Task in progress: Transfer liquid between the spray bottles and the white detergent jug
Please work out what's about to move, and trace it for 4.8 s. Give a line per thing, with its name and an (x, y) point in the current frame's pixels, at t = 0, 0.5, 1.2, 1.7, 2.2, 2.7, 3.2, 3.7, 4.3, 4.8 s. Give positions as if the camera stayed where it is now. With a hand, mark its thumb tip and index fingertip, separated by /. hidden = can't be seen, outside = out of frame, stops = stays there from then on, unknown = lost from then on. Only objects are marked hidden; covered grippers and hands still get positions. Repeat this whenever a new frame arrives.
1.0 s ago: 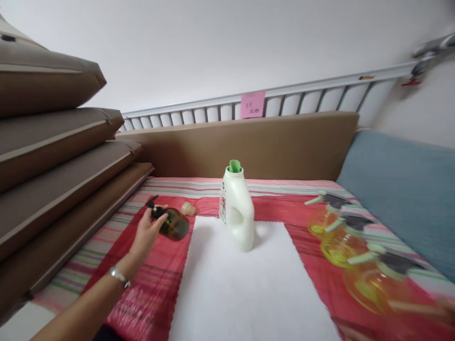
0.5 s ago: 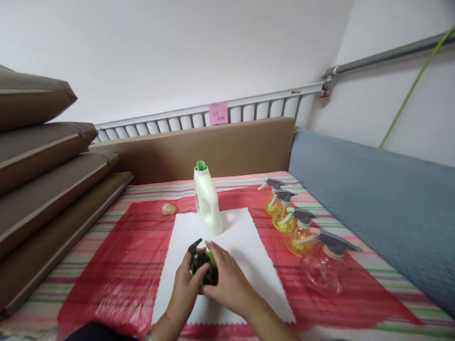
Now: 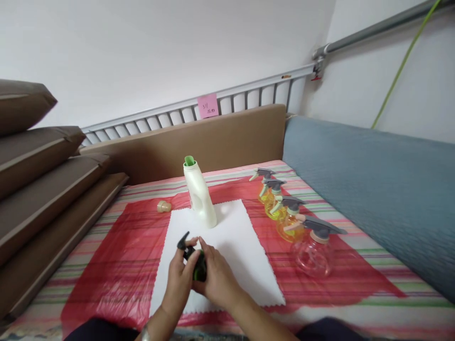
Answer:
dark green round bottle: (198, 265) (200, 269) (183, 265) (180, 270) (176, 269) (173, 275) (171, 279) stops
black pump head with white tube: (185, 245) (125, 239) (168, 257) (164, 257) (166, 259) (164, 260) (164, 263) stops
white detergent jug: (200, 194) (200, 194) (200, 194) (200, 194) (198, 198) (249, 283) (260, 314) (260, 308) (258, 311) (255, 306)
left hand: (197, 249)/(197, 240) (147, 235)/(144, 234) (178, 250)/(181, 241) (172, 250)/(178, 243) (173, 250)/(178, 243) (168, 252)/(177, 245) (167, 255)/(177, 248) stops

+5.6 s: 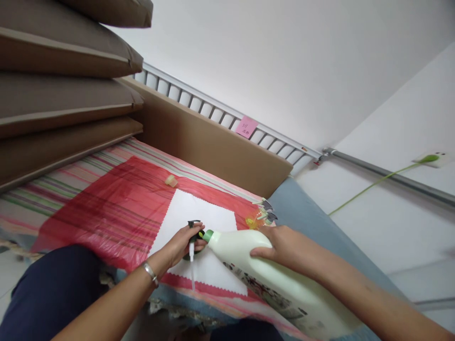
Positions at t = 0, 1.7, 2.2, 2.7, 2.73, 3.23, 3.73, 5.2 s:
white detergent jug: (277, 278) (278, 275) (278, 275) (277, 271) stops
right hand: (252, 251)/(258, 243) (249, 245)/(254, 237) (249, 245)/(256, 238) (249, 244)/(257, 237) stops

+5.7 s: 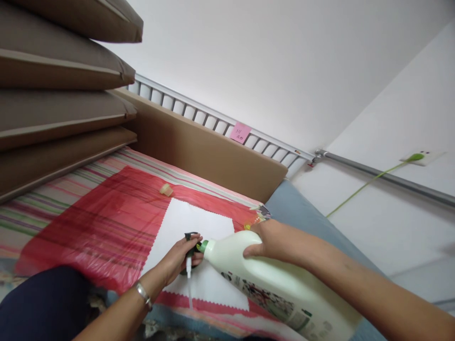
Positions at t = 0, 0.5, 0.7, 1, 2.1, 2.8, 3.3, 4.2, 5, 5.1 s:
white detergent jug: (276, 281) (276, 281) (276, 281) (275, 280) (272, 276) (268, 273) (266, 270) (260, 262) (252, 252) (251, 251)
right hand: (246, 253)/(254, 244) (245, 253)/(253, 243) (246, 252)/(253, 244) (245, 253)/(254, 243) (241, 251)/(249, 240) (238, 249)/(248, 239) (236, 248)/(246, 237) (231, 245)/(243, 233) (226, 241)/(236, 229) (225, 241)/(236, 228)

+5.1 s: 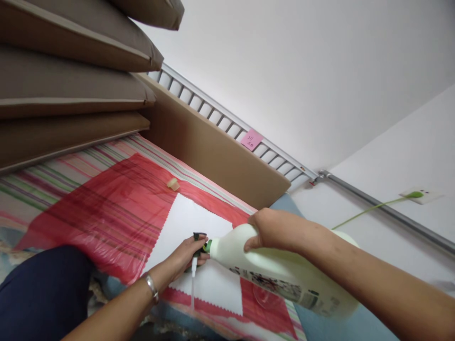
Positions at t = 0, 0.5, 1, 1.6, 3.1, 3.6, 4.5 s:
dark green round bottle: (196, 257) (196, 256) (195, 256) (199, 259) (205, 254) (203, 255) (195, 249)
black pump head with white tube: (196, 242) (196, 242) (194, 240) (197, 242) (196, 236) (198, 236) (213, 223)
white detergent jug: (279, 265) (278, 260) (278, 284) (279, 261) (221, 205) stops
left hand: (209, 238)/(208, 239) (209, 237)/(208, 238) (208, 236)/(208, 237) (211, 238)/(207, 236) (206, 232)/(204, 230) (207, 234)/(207, 231) (220, 226)/(217, 220)
right hand: (247, 249)/(256, 238) (246, 247)/(253, 234) (253, 255)/(256, 247) (289, 242)/(285, 243) (226, 242)/(231, 231) (191, 270)/(211, 236) (185, 266)/(204, 235)

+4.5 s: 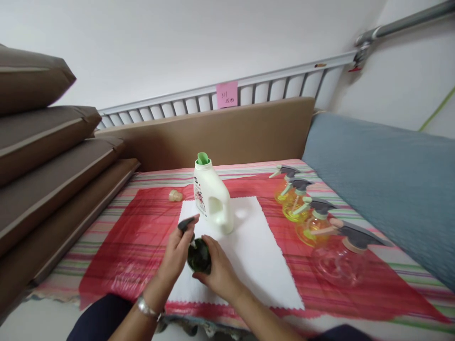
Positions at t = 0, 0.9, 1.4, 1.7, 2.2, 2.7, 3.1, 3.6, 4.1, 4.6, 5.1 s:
black pump head with white tube: (187, 226) (191, 238) (191, 239) (191, 239) (190, 239) (187, 239) (188, 239) (188, 239) (188, 240) (195, 242) (204, 241)
left hand: (194, 225)/(198, 218) (197, 245)/(198, 233) (198, 245)/(196, 237) (198, 246)/(196, 237) (196, 248)/(197, 232) (194, 247)/(192, 236) (195, 247)/(193, 237) (195, 247)/(193, 237) (200, 252)/(195, 235) (206, 263)/(197, 239) (205, 266)/(197, 241)
right hand: (196, 279)/(203, 238) (195, 278)/(203, 236) (194, 278)/(202, 236) (194, 279)/(202, 237) (194, 277)/(202, 236) (194, 279)/(201, 235) (193, 279)/(202, 235) (193, 279)/(201, 236) (198, 276)/(203, 234) (194, 253)/(191, 243) (197, 251)/(195, 240)

